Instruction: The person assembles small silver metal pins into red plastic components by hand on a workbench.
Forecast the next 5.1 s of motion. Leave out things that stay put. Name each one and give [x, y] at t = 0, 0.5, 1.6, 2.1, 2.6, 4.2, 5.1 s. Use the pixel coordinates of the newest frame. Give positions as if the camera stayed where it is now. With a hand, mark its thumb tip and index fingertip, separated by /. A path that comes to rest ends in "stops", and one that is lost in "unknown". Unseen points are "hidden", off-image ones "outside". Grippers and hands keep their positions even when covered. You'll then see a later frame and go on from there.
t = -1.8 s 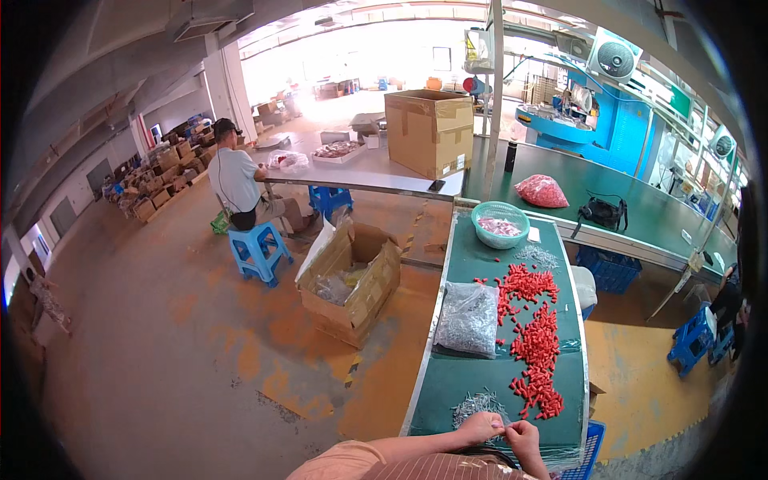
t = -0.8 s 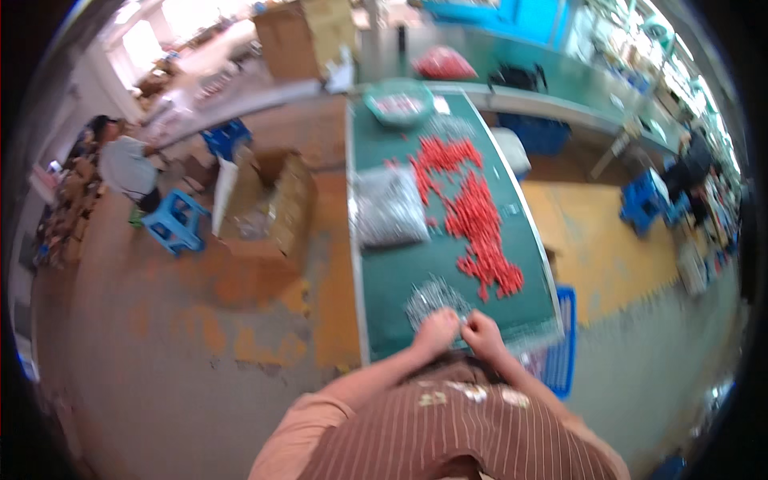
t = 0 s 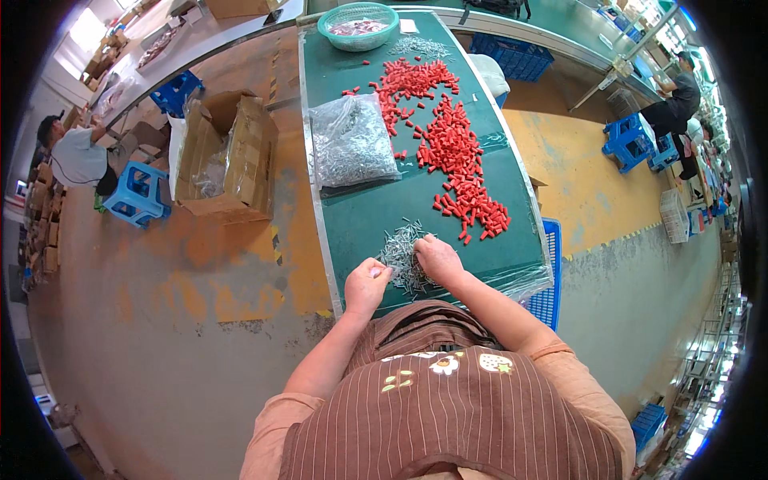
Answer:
small clear zip bag: [391, 274] [398, 271] [421, 269] [421, 269] [402, 264] [424, 268] [429, 273]
bunch of empty small plastic bags: [376, 271] [381, 270] [410, 265] [408, 264] [384, 255] [413, 263] [413, 269]
left hand: [389, 271]/[383, 274] [391, 270]/[389, 272] [415, 265]/[414, 265] [413, 264]/[412, 266] [400, 260]/[398, 264] [423, 266]/[416, 267] [430, 273]/[428, 273]
right hand: [422, 255]/[422, 253] [433, 257]/[432, 253] [431, 266]/[428, 263] [443, 252]/[436, 247] [466, 238]/[461, 232] [436, 271]/[435, 270] [436, 274]/[436, 270]

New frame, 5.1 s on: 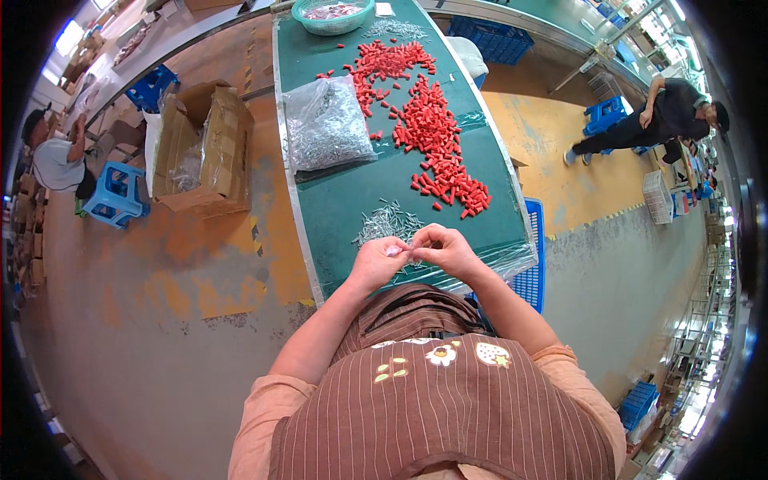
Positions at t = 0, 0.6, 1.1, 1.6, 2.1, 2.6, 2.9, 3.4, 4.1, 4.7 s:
left hand: [410, 254]/[408, 255] [408, 248]/[409, 247] [404, 246]/[402, 245] [412, 252]/[411, 251] [407, 248]/[409, 234] [418, 244]/[416, 248] [413, 241]/[414, 251] [420, 250]/[417, 263] [410, 250]/[408, 250] [412, 251]/[407, 250]
right hand: [416, 255]/[416, 251] [431, 244]/[431, 234] [421, 244]/[422, 236] [419, 253]/[423, 243] [559, 245]/[560, 241] [453, 247]/[453, 238] [416, 252]/[415, 246] [422, 249]/[418, 247] [427, 249]/[426, 246] [419, 248]/[421, 247]

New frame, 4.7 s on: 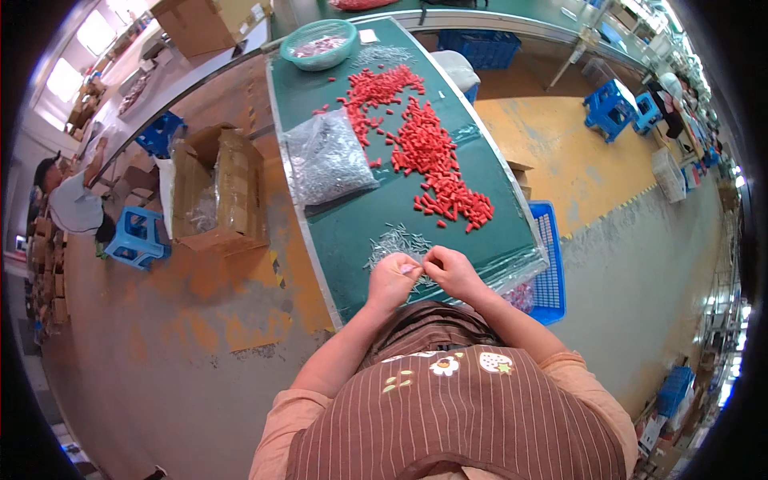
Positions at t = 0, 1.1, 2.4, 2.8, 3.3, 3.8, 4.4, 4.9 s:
small clear zip bag: [421, 270] [431, 265] [390, 270] [406, 274] [417, 270] [420, 269] [413, 265] [414, 261]
bunch of empty small plastic bags: [407, 268] [417, 264] [373, 267] [392, 269] [405, 266] [410, 266] [389, 257] [394, 262]
left hand: [421, 270]/[416, 270] [424, 263]/[420, 265] [383, 268]/[382, 271] [399, 272]/[394, 274] [409, 268]/[406, 268] [415, 269]/[411, 268] [405, 266]/[402, 267] [401, 265]/[399, 265]
right hand: [426, 266]/[429, 266] [436, 265]/[441, 267] [429, 255]/[429, 255] [435, 257]/[433, 255] [422, 269]/[422, 268] [425, 264]/[428, 261] [431, 267]/[427, 260] [442, 233]/[439, 224]

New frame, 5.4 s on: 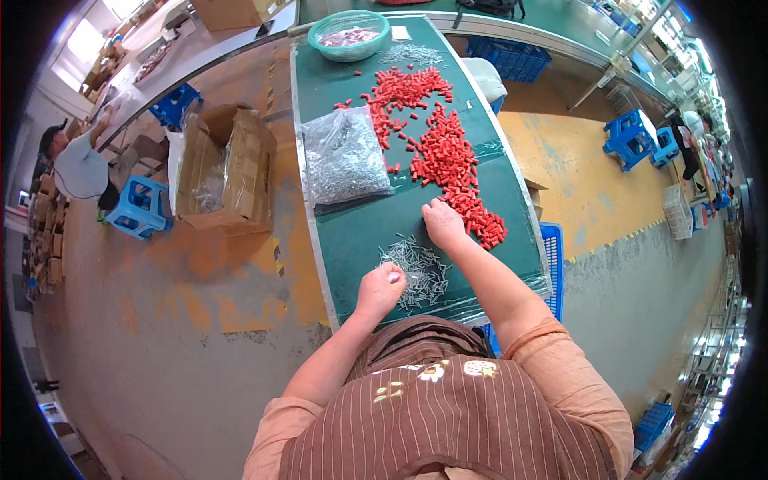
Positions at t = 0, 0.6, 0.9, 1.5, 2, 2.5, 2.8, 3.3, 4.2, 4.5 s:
small clear zip bag: [412, 278] [410, 268] [412, 270] [410, 266] [409, 261] [420, 266] [423, 270] [428, 266] [475, 276] hidden
bunch of empty small plastic bags: [394, 277] [393, 267] [401, 267] [395, 264] [396, 258] [401, 263] [395, 263] [395, 267] [410, 291] [415, 292]
left hand: [402, 278]/[399, 278] [398, 268]/[396, 270] [407, 268]/[403, 268] [401, 265]/[398, 266] [406, 260]/[401, 260] [418, 267]/[416, 266] [415, 269]/[414, 269] [419, 267]/[419, 267] [430, 276]/[432, 269] [431, 279]/[435, 268]
right hand: [432, 221]/[430, 216] [434, 245]/[434, 240] [419, 269]/[421, 264] [447, 238]/[445, 235] [419, 267]/[416, 259] [428, 272]/[429, 268] [436, 271]/[438, 267] [442, 265]/[440, 254] [490, 271]/[490, 264] [572, 264]/[575, 258]

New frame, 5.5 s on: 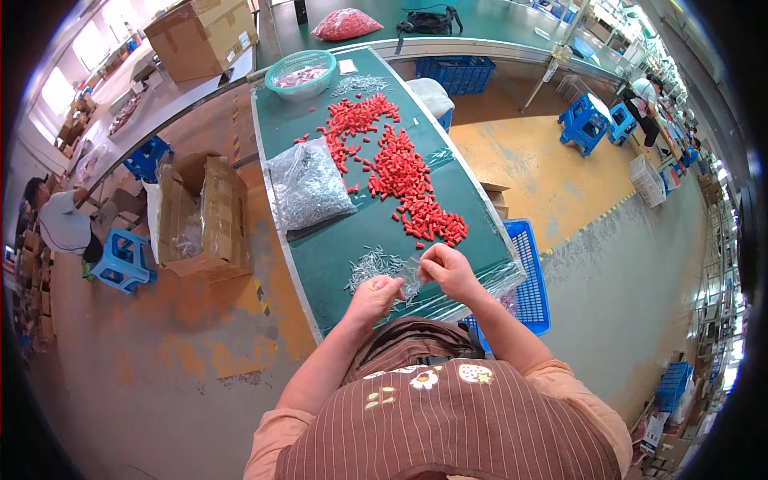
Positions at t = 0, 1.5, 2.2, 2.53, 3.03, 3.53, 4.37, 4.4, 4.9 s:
small clear zip bag: [410, 275] [405, 281] [409, 281] [397, 282] [393, 283] [381, 283] [393, 289] stops
bunch of empty small plastic bags: [382, 286] [389, 279] [394, 280] [380, 276] [376, 282] [365, 283] [382, 287] stops
left hand: [400, 280]/[400, 293] [404, 282]/[400, 283] [407, 280]/[402, 281] [390, 273]/[389, 274] [387, 281]/[384, 283] [375, 282]/[373, 284] [387, 288]/[386, 288] stops
right hand: [424, 265]/[423, 267] [409, 279]/[412, 278] [415, 282]/[419, 280] [404, 287]/[406, 283] [411, 289]/[412, 284] [409, 277]/[409, 277] [400, 287]/[397, 283] stops

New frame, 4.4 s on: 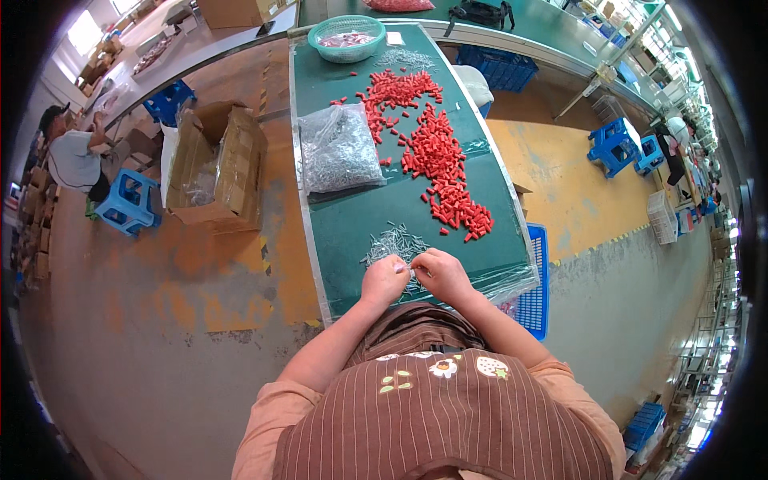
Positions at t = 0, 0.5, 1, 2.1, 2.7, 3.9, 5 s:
bunch of empty small plastic bags: [400, 268] [400, 267] [396, 266] [390, 260] [388, 256] [403, 266] [393, 261]
right hand: [420, 270]/[418, 267] [422, 272]/[420, 270] [422, 273]/[418, 268] [441, 219]/[439, 217] [421, 241]/[420, 234] [428, 267]/[427, 264] [435, 263]/[433, 255]

